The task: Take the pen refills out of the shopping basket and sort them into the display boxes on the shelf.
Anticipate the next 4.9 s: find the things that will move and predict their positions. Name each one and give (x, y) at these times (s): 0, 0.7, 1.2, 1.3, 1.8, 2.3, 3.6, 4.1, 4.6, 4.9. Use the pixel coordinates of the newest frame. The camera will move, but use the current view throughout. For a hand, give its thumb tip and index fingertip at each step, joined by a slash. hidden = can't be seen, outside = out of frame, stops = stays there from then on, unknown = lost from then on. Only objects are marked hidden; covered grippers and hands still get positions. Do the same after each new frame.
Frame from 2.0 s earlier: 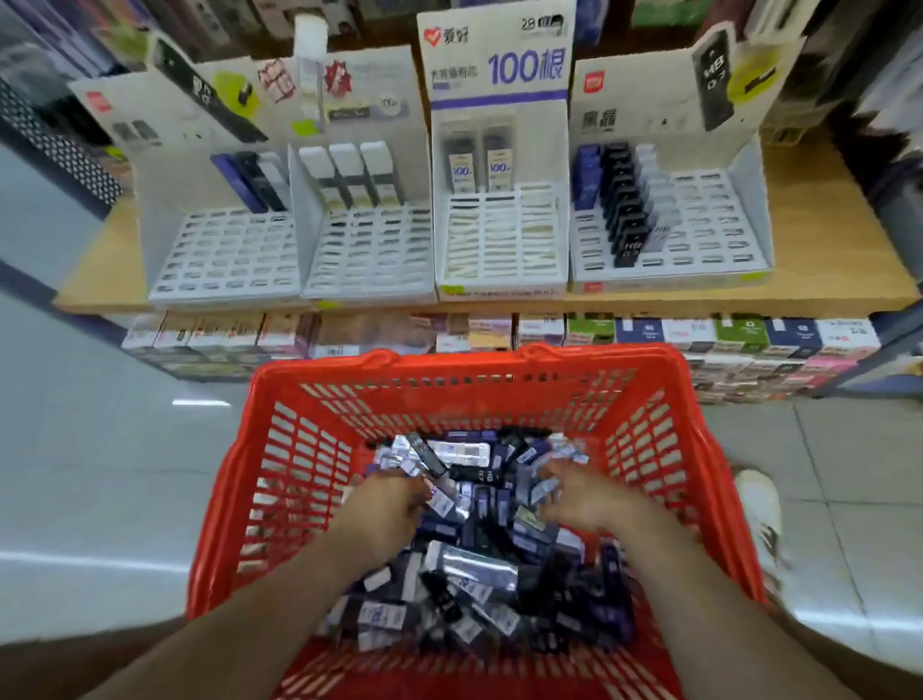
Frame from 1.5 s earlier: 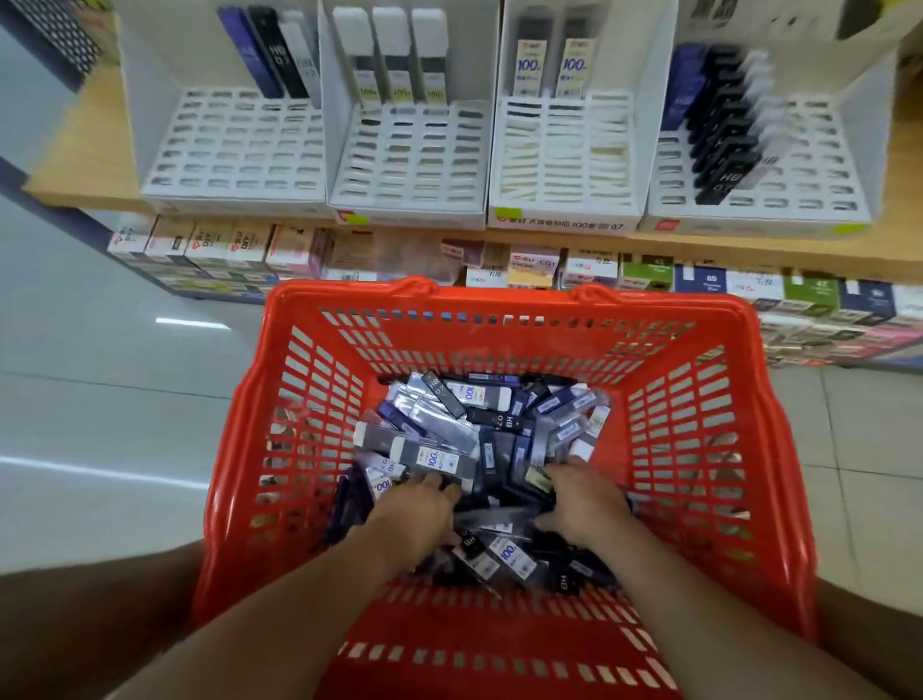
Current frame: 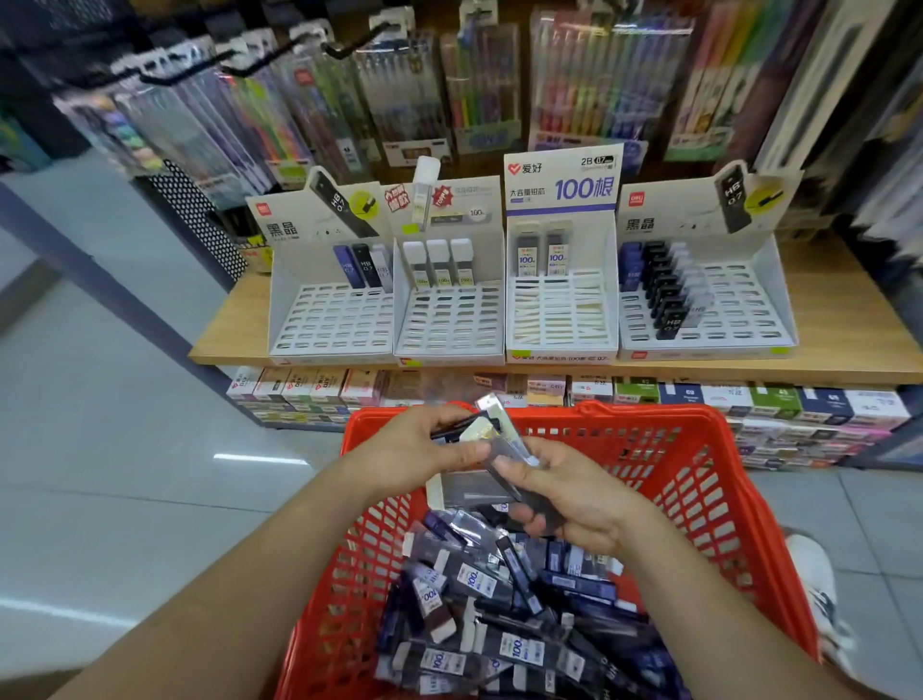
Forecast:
small blue lead refill case: (453, 429) (489, 364) (531, 382) (515, 382) (499, 350) (499, 333) (635, 279) stops
small black HB lead refill case: hidden hidden hidden hidden (511, 383) (577, 388) (725, 352) (706, 344) (680, 333) (677, 321)
slim clear refill case with white cap: (500, 421) hidden hidden hidden (548, 333) (561, 296) (776, 304) (759, 295) hidden hidden
wide clear 100-lead refill case: (508, 469) (538, 415) (575, 366) (571, 360) (567, 334) (587, 303) (797, 321) (777, 309) (765, 302) (782, 314)
left hand: (492, 444)/(496, 434) (502, 361)/(515, 356) (524, 370)/(553, 357) (517, 375)/(546, 349) (492, 336)/(496, 337) (482, 320)/(494, 300) (643, 261)/(647, 254) (691, 289)/(705, 278) (675, 335)/(667, 317) (661, 313)/(665, 296)
right hand: (491, 459)/(478, 459) (509, 430)/(512, 427) (534, 359)/(540, 361) (526, 361)/(534, 358) (515, 339)/(507, 341) (530, 322)/(537, 334) (736, 312)/(711, 306) (714, 306)/(702, 309) (702, 297)/(706, 294) (737, 304)/(725, 321)

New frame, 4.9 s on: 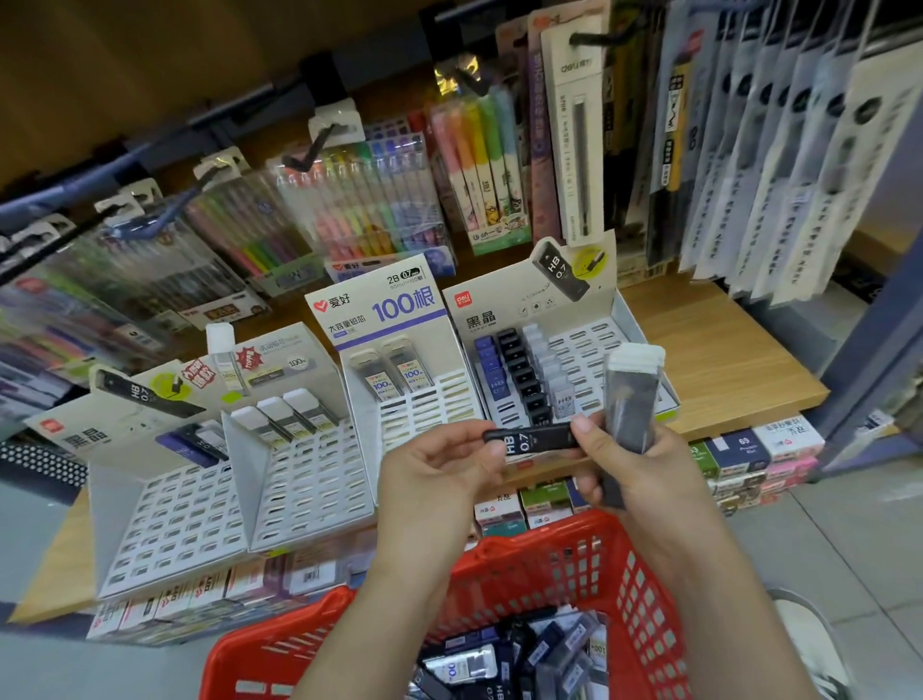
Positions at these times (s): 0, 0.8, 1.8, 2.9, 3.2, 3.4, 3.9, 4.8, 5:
small black HB lead refill case: (531, 439) (543, 311) (560, 329) stops
slim clear refill case with white cap: hidden (627, 410) (636, 412) (483, 425) (385, 456) (287, 427) (309, 401) (321, 394) (321, 394)
wide clear 100-lead refill case: (630, 408) (670, 421) (683, 413) (597, 397) (490, 423) (449, 463) (426, 470) (398, 473) (390, 483)
left hand: (502, 444)/(498, 425) (532, 298)/(531, 287) (543, 320)/(550, 320) (446, 440)/(429, 415) (342, 470)/(339, 452) (249, 427)/(247, 406) (303, 390)/(305, 375) (351, 419)/(360, 400) (365, 477)/(365, 423)
right hand: (577, 414)/(580, 426) (618, 420)/(621, 410) (634, 411)/(629, 405) (541, 405)/(547, 421) (445, 447)/(465, 465) (413, 447)/(413, 455) (405, 463)/(408, 479) (400, 457)/(395, 442) (388, 460)/(380, 456)

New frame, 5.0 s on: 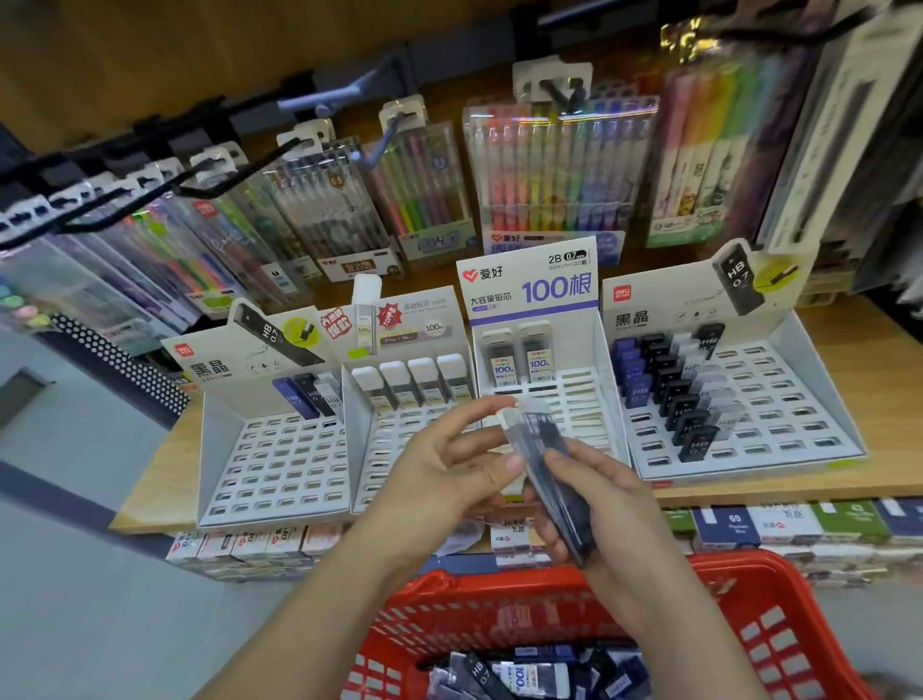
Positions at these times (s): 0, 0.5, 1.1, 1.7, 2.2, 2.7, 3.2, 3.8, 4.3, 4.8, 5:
wide clear 100-lead refill case: (545, 476) (508, 459) (565, 352) (579, 344) (586, 346) (584, 350) (585, 350) (590, 343) (590, 343) hidden hidden
wide clear 100-lead refill case: (562, 473) (563, 464) (659, 459) (674, 466) (670, 467) (647, 451) (635, 446) (542, 349) (565, 355) (575, 357) (577, 361)
left hand: (529, 465)/(521, 407) (485, 414)/(478, 400) (561, 333)/(557, 326) (577, 322)/(577, 305) (589, 317)/(584, 303) (559, 322)/(579, 307) (564, 326)/(583, 305) (524, 320)/(551, 319) (559, 333)/(567, 331) (576, 330)/(582, 317) (572, 340)/(579, 327)
right hand: (538, 451)/(522, 444) (526, 487)/(517, 470) (650, 457)/(613, 456) (665, 464)/(629, 436) (659, 476)/(653, 490) (647, 461)/(647, 448) (644, 446)/(646, 429) (627, 470)/(631, 420) (608, 509)/(603, 460) (602, 527)/(602, 467) (603, 535)/(605, 468)

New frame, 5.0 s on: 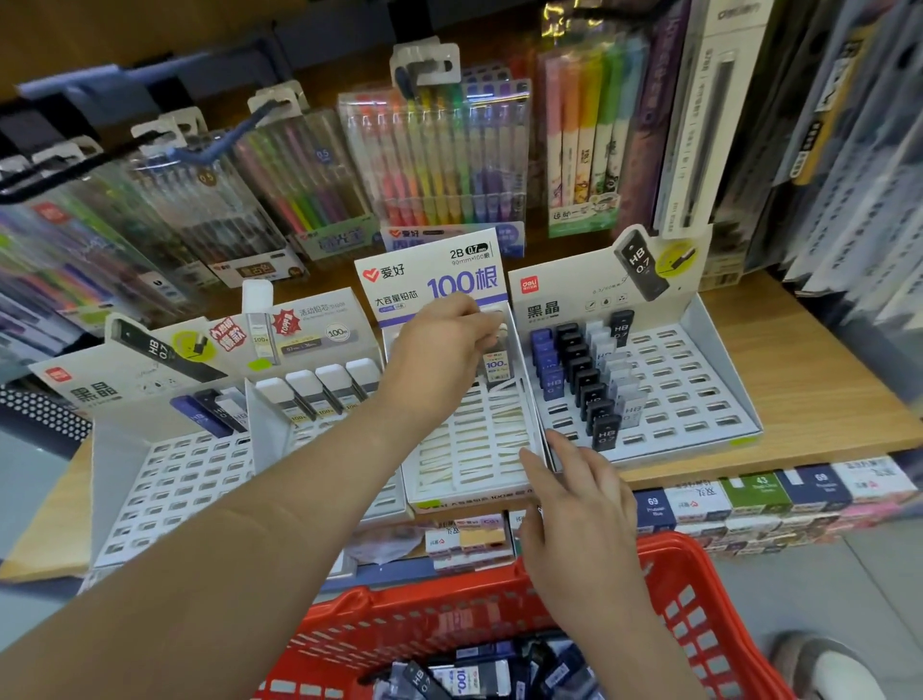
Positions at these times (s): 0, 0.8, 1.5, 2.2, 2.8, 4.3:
small translucent lead refill case: hidden hidden hidden outside outside (387, 477)
wide clear 100-lead refill case: hidden hidden hidden hidden outside (460, 513)
small black HB lead refill case: hidden hidden hidden outside hidden (477, 470)
small blue lead refill case: hidden hidden hidden hidden (494, 623) (461, 417)
left hand: (483, 336)/(491, 322) outside outside outside outside (366, 441)/(359, 422)
right hand: (526, 532)/(525, 464) outside outside outside (433, 669)/(432, 681) (404, 511)/(408, 501)

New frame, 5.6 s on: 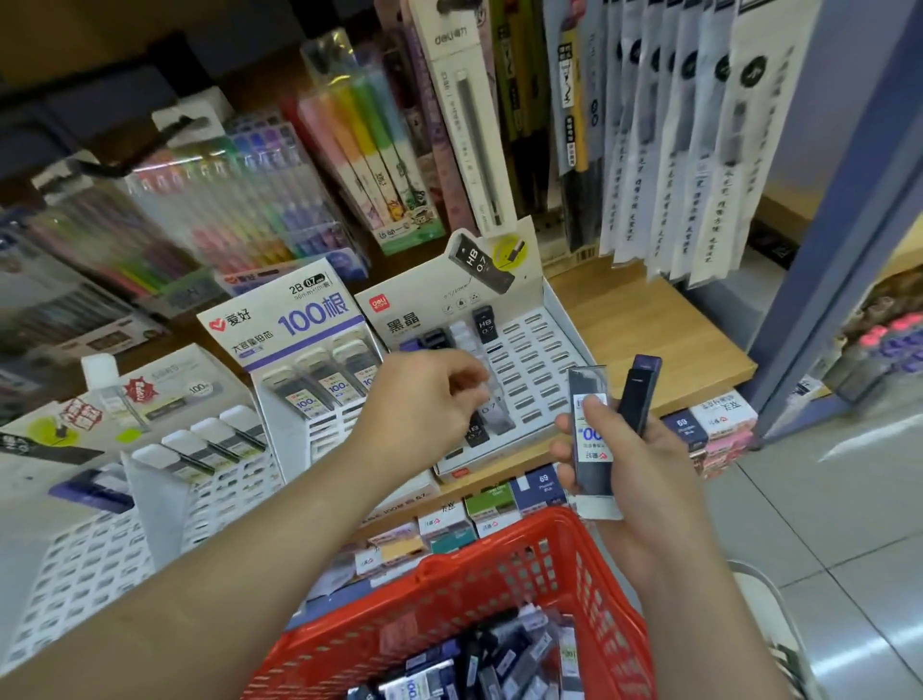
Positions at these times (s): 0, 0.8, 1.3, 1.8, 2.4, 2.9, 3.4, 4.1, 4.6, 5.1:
wide clear 100-lead refill case: (593, 440) (561, 425) (441, 444) (306, 394) (309, 400) (302, 397) stops
small black HB lead refill case: (633, 404) (601, 405) (543, 415) (490, 425) (470, 448) (446, 448) (374, 457) (441, 530) (458, 321) (479, 315)
small blue lead refill case: (648, 375) (619, 368) (538, 370) (469, 382) (442, 400) (436, 412) (428, 427) (437, 442) (602, 420) (602, 423)
left hand: (489, 386)/(491, 372) (552, 430)/(539, 423) (389, 451)/(379, 423) (269, 375)/(266, 364) (309, 370)/(322, 353) (330, 386)/(346, 373) (324, 451)/(336, 458) (409, 452)/(425, 435) (419, 302)/(422, 284) (472, 292)/(476, 273)
right hand: (581, 397)/(570, 395) (555, 389)/(546, 388) (482, 434)/(493, 432) (466, 425)/(444, 418) (450, 438)/(423, 422) (425, 437)/(414, 456) (388, 472)/(386, 468) (403, 470)/(392, 492) (602, 393)/(550, 387) (601, 397)/(553, 389)

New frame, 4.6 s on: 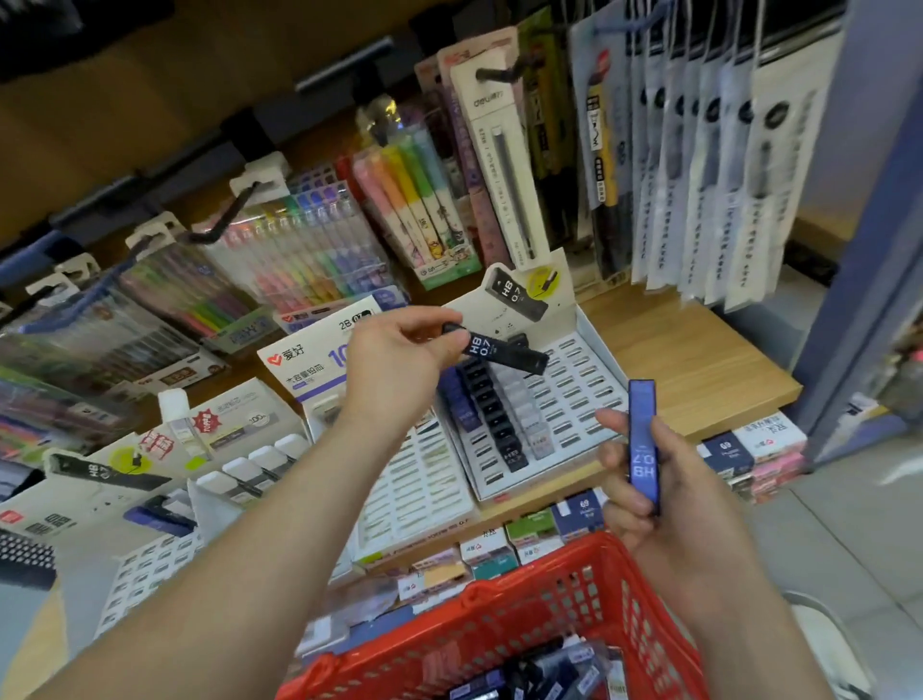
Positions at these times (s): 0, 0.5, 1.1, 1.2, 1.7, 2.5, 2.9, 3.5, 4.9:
small black HB lead refill case: (498, 351) (520, 342) (512, 320) (483, 328) (69, 552) (124, 543) (130, 540) (63, 565) (63, 565)
small blue lead refill case: (643, 445) (649, 444) (634, 431) (618, 417) (250, 525) (182, 600) (140, 589) (24, 572) (45, 570)
left hand: (460, 334)/(463, 317) (508, 321)/(511, 303) (489, 297)/(501, 283) (453, 301)/(467, 289) (60, 530)/(63, 519) (132, 524)/(148, 501) (138, 521)/(150, 510) (46, 536)/(63, 527) (124, 581)/(171, 565)
right hand: (643, 418)/(590, 412) (642, 422)/(593, 414) (624, 430)/(612, 405) (618, 415)/(614, 393) (288, 484)/(300, 500) (228, 561)/(222, 542) (215, 585)/(192, 578) (173, 630)/(172, 586) (259, 667)/(266, 663)

